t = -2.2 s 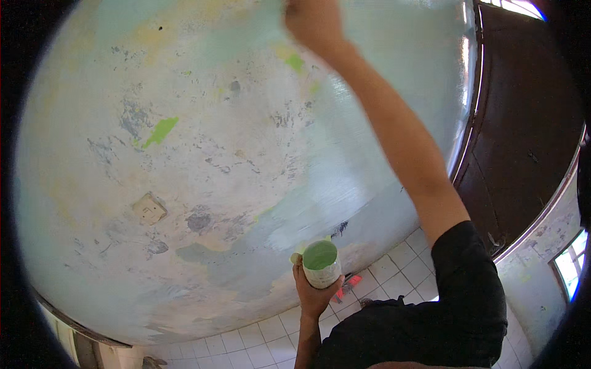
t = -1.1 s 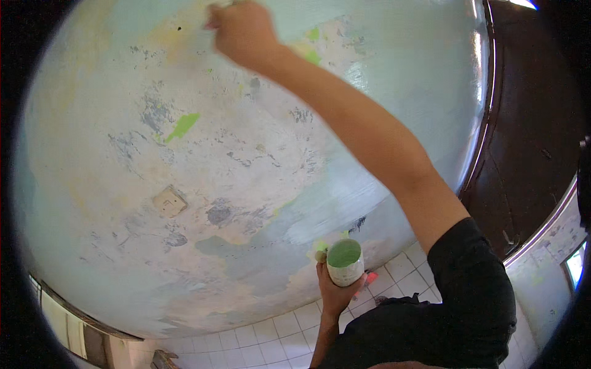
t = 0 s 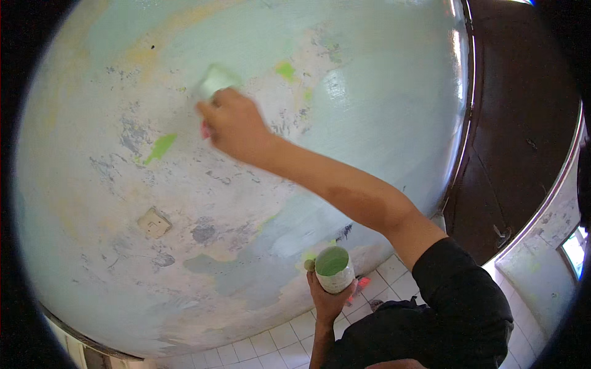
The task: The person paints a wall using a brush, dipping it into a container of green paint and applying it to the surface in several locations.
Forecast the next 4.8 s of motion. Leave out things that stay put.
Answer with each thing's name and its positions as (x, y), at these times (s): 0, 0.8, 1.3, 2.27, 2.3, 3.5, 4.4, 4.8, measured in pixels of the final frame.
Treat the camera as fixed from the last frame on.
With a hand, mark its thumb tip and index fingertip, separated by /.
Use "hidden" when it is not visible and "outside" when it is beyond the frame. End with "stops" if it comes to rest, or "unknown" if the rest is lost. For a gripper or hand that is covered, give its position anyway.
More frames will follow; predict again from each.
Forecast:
paintbrush with red-tipped handle: (212, 94) (363, 23) (190, 88) (257, 107) (272, 97) (370, 63) (374, 50) (263, 88)
right hand: (208, 127)/(202, 114) (358, 26)/(358, 26) (188, 97)/(190, 97) (268, 106)/(265, 110) (282, 93)/(282, 100) (371, 65)/(369, 65) (377, 50)/(374, 49) (266, 89)/(267, 88)

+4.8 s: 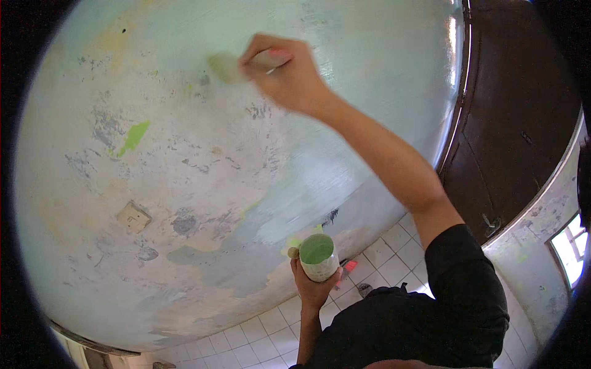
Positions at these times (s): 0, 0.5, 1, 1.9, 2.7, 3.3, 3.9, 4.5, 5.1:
paintbrush with red-tipped handle: (243, 65) (314, 20) (352, 7) (382, 35) (349, 40) (293, 52) (245, 70) (235, 58) (222, 42)
white container of green paint: (319, 257) (324, 253) (329, 253) (323, 262) (321, 271) (306, 281) (295, 291) stops
left hand: (339, 270)/(308, 251) (343, 266)/(312, 245) (349, 269)/(320, 246) (343, 276)/(309, 252) (343, 283)/(310, 263) (329, 293)/(297, 274) (318, 300)/(281, 282) (317, 303)/(283, 286) (318, 301)/(286, 282)
right hand: (246, 66)/(248, 64) (311, 28)/(308, 25) (359, 4)/(359, 4) (381, 38)/(379, 35) (342, 49)/(341, 46) (301, 50)/(299, 49) (256, 66)/(254, 65) (244, 54)/(242, 51) (227, 32)/(227, 31)

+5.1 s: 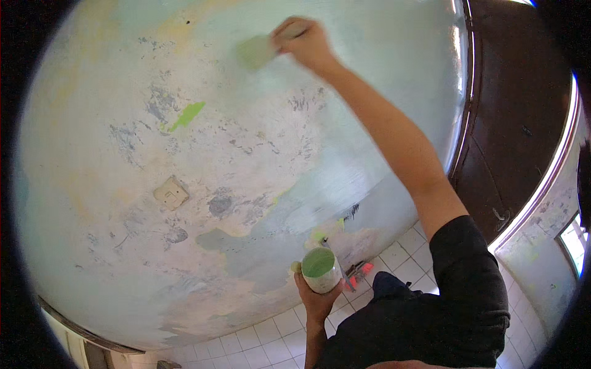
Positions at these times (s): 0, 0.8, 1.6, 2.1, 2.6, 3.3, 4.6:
paintbrush with red-tipped handle: (269, 46) outside (285, 50) (248, 108) (396, 199) (452, 202) (448, 234)
white container of green paint: (321, 269) (318, 271) (315, 278) (325, 278) (369, 262) (426, 244) (434, 259)
left hand: (343, 281)/(312, 264) (340, 281)/(307, 264) (337, 287)/(300, 272) (346, 288)/(310, 272) (385, 275)/(355, 253) (434, 257)/(417, 231) (447, 267)/(428, 241)
right hand: (274, 39)/(273, 38) (328, 4)/outside outside (250, 103)/(251, 103) (406, 187)/(405, 181) (454, 207)/(452, 198) (448, 240)/(448, 230)

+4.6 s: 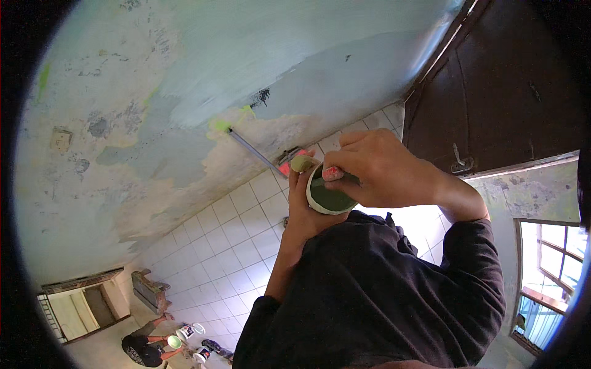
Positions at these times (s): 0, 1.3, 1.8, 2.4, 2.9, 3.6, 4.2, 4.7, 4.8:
paintbrush with red-tipped handle: (333, 175) (244, 289) (233, 307) (218, 280) (204, 202) (195, 155) (193, 142) (200, 129) (198, 130)
white container of green paint: (330, 192) (252, 258) (241, 280) (231, 259) (219, 192) (222, 156) stops
left hand: (349, 208)/(326, 164) (276, 273)/(240, 244) (263, 293)/(232, 268) (254, 272)/(220, 244) (242, 207)/(214, 177) (241, 172)/(211, 140) (233, 177)/(212, 140) stops
right hand: (332, 185)/(334, 171) (265, 293)/(245, 296) (248, 309)/(235, 310) (238, 283)/(221, 285) (212, 207)/(204, 200) (194, 156)/(193, 147) (191, 146)/(198, 135) (195, 136)/(209, 128) (192, 137)/(208, 129)

